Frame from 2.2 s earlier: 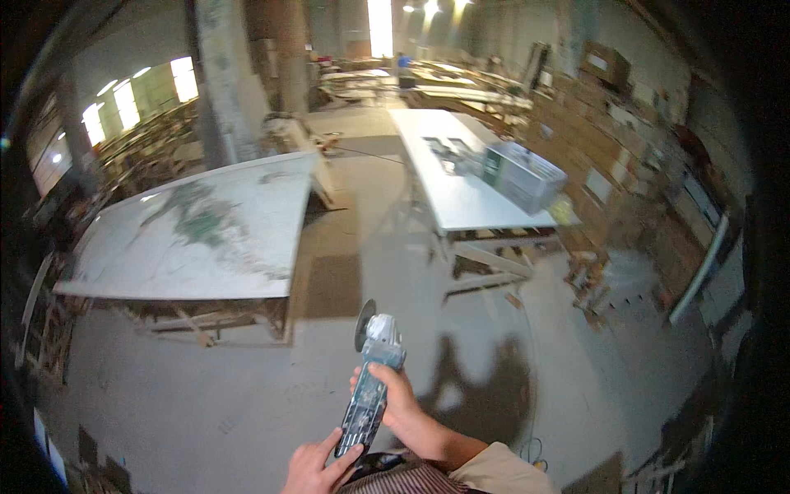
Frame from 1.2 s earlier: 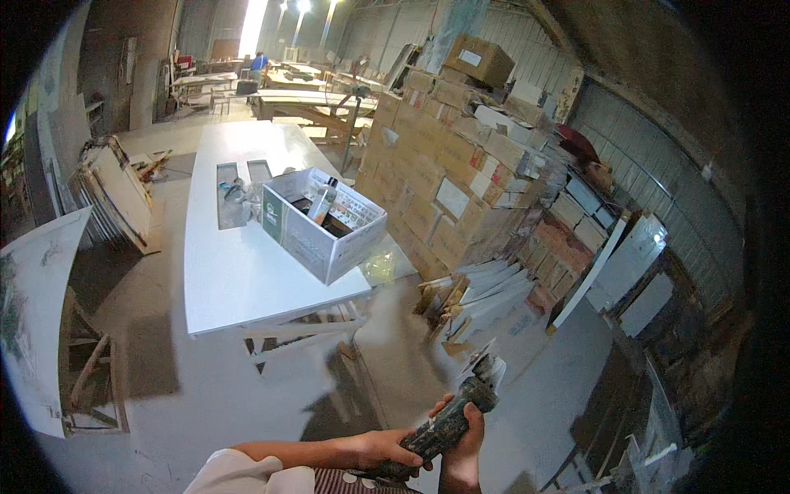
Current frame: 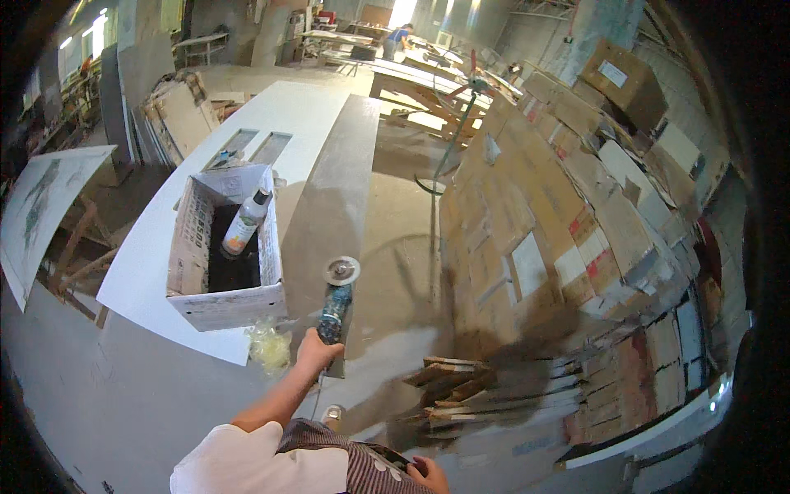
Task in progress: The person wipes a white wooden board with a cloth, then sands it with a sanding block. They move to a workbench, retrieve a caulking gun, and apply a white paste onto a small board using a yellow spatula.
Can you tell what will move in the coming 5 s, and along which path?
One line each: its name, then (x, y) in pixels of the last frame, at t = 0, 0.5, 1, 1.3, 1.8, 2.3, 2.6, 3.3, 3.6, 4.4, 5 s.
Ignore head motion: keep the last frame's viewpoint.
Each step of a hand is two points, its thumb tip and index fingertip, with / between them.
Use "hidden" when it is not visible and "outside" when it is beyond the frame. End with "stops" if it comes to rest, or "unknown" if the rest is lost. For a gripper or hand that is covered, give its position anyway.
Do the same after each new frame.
angle grinder: (334, 305) (320, 279) (317, 288) (317, 288) (317, 288) hidden hidden hidden hidden hidden hidden
left hand: (341, 348)/(321, 340) (324, 322)/(301, 309) (284, 469)/(277, 473) outside outside outside outside outside outside unknown
right hand: (406, 466)/(411, 456) (432, 434)/(434, 421) (413, 437)/(410, 426) (393, 449)/(387, 437) (316, 467)/(311, 452) (225, 481)/(224, 469) (170, 472)/(171, 463) (55, 421)/(58, 421) (31, 394)/(35, 393) unknown

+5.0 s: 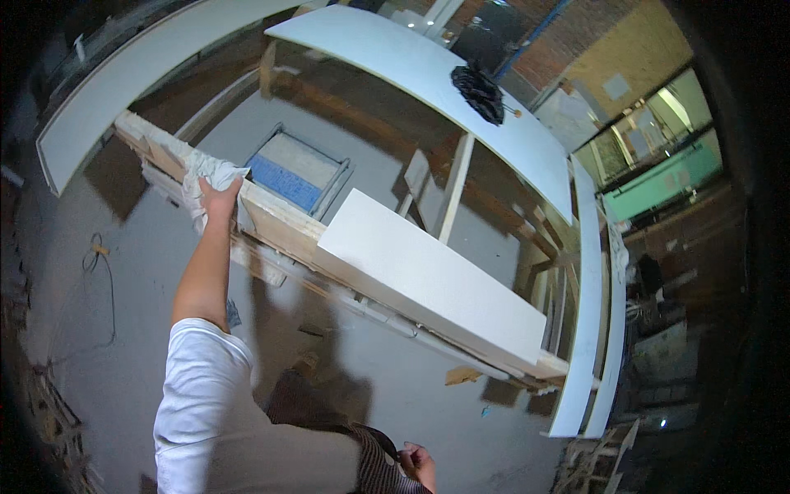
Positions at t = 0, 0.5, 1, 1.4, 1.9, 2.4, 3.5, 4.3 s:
white wiping cloth: (210, 180) (273, 269) (445, 297) (332, 253) (360, 272) (509, 357) (506, 399) (528, 397)
left hand: (239, 178)/(200, 175) (291, 311)/(261, 296) (465, 315)/(456, 300) (328, 229)/(309, 221) (380, 260)/(359, 247) (512, 351)/(515, 333) (499, 394)/(506, 378) (522, 399)/(529, 384)
right hand: (404, 451)/(403, 446) (494, 348)/(491, 344) (508, 327)/(507, 321) (514, 325)/(512, 322) (511, 323)/(510, 320) (562, 320)/(555, 320) (547, 406)/(543, 406) (531, 415)/(526, 414)

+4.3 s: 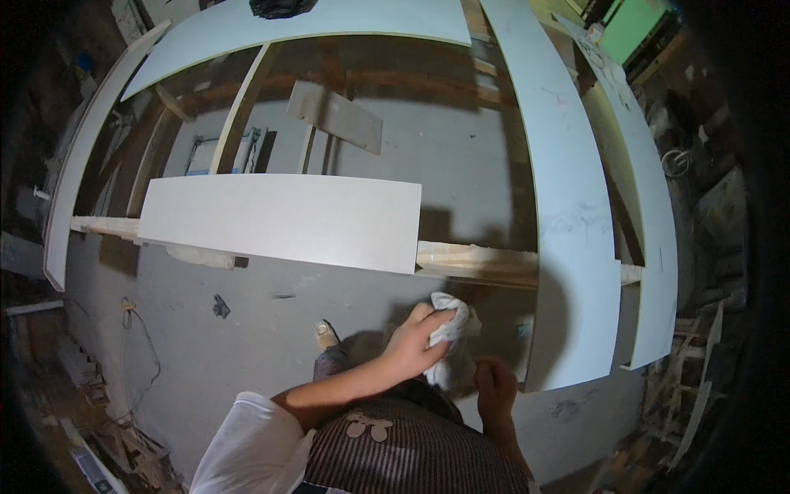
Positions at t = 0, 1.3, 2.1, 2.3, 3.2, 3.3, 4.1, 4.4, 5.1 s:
white wiping cloth: (452, 336) (372, 294) (403, 285) (396, 282) (393, 284) (398, 281) (409, 282) (428, 285) (423, 283)
left hand: (445, 340)/(452, 312) (299, 257)/(319, 230) stops
right hand: (481, 364)/(475, 362) (387, 299)/(396, 280) (429, 281)/(423, 280) (415, 279)/(411, 280) (429, 282)/(426, 281) (425, 279)/(423, 277) (426, 284)/(423, 280) (443, 283)/(438, 283) (439, 281)/(434, 284)

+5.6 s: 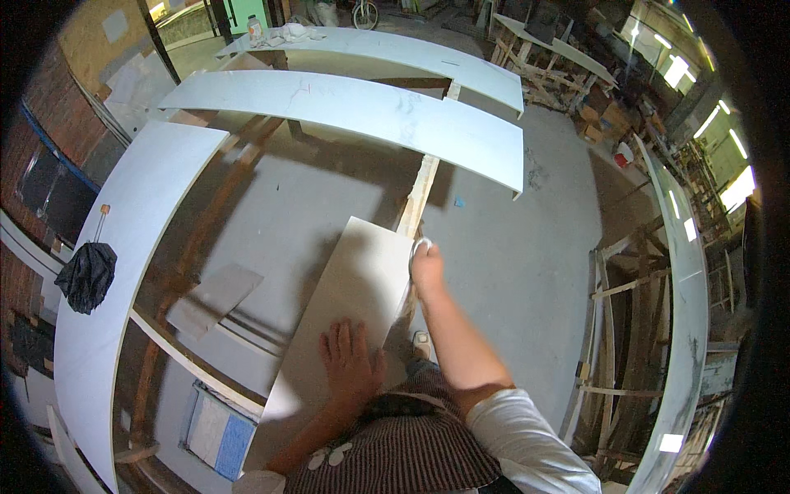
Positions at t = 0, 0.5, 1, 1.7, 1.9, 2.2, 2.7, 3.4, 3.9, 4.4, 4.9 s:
white wiping cloth: (416, 257) (413, 269) (418, 252) (414, 256) (413, 265) (412, 269) (445, 233) (389, 219) (407, 226) (398, 250) (403, 241)
left hand: (378, 354)/(360, 325) (379, 355)/(361, 327) (379, 354)/(359, 326) (376, 356)/(356, 328) (376, 358)/(358, 330) (378, 357)/(358, 329) (380, 351)/(361, 325) (482, 333)/(478, 327) (496, 338)/(483, 338) (448, 319)/(441, 313) (380, 329)/(338, 332)
right hand: (421, 244)/(418, 251) (419, 255)/(418, 259) (422, 239)/(419, 247) (418, 244)/(413, 250) (419, 249)/(415, 258) (416, 261)/(412, 265) (494, 193)/(485, 191) (384, 219)/(384, 209) (390, 200)/(385, 202) (414, 267)/(411, 260) (400, 250)/(397, 247)

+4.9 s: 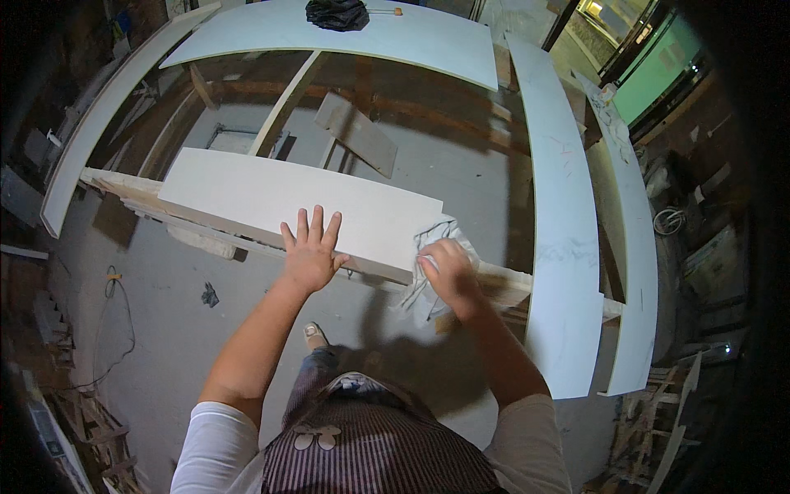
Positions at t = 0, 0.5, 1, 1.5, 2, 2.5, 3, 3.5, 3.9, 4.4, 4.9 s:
white wiping cloth: (434, 262) (430, 270) (415, 324) (415, 311) (387, 297) (386, 295) (390, 298) (382, 296) (456, 313) (467, 284) (467, 284)
left hand: (344, 257)/(335, 213) (340, 258)/(332, 214) (335, 258)/(326, 215) (336, 263)/(364, 217) (339, 266)/(365, 223) (342, 265)/(367, 223) (339, 267)/(368, 226) (341, 267)/(367, 227) (345, 270)/(370, 229) (332, 314)/(330, 296) (340, 346)/(338, 347)
right hand: (424, 261)/(427, 256) (412, 249)/(416, 245) (437, 313)/(437, 323) (411, 307)/(425, 302) (418, 286)/(411, 290) (422, 283)/(416, 292) (437, 291)/(431, 294) (424, 285)/(417, 291) (532, 302)/(520, 309) (362, 331)/(359, 326) (378, 397)/(370, 377)

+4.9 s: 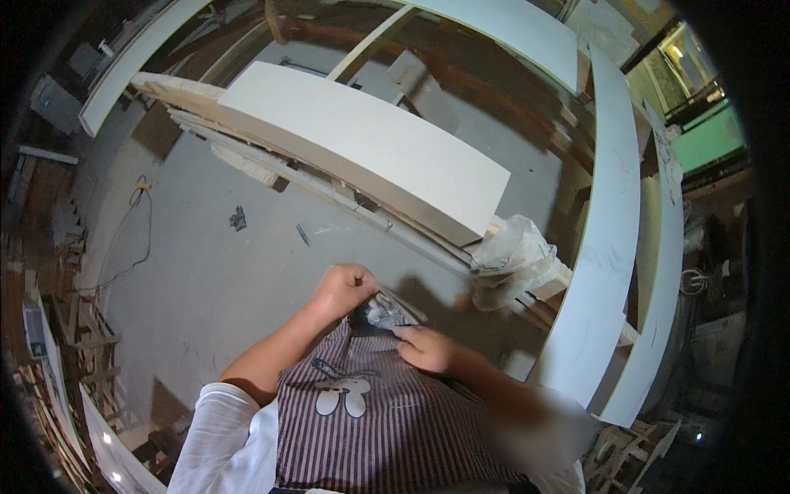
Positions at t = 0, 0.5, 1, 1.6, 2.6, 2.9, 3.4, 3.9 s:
gray sanding pad: hidden hidden hidden hidden (338, 224) (382, 149) (308, 113) (266, 97)
left hand: (372, 286)/(370, 288) (379, 286)/(376, 284) (375, 286)/(374, 285) (384, 291)/(380, 289) (318, 207)/(346, 190) (403, 162)/(387, 127) (322, 108)/(311, 97) (290, 93)/(268, 83)
right hand: (397, 349)/(392, 327) (392, 361)/(390, 347) (403, 365)/(396, 355) (387, 325)/(391, 323) (427, 184)/(432, 169) (445, 177)/(441, 150) (453, 180)/(449, 153) (456, 181)/(453, 154)

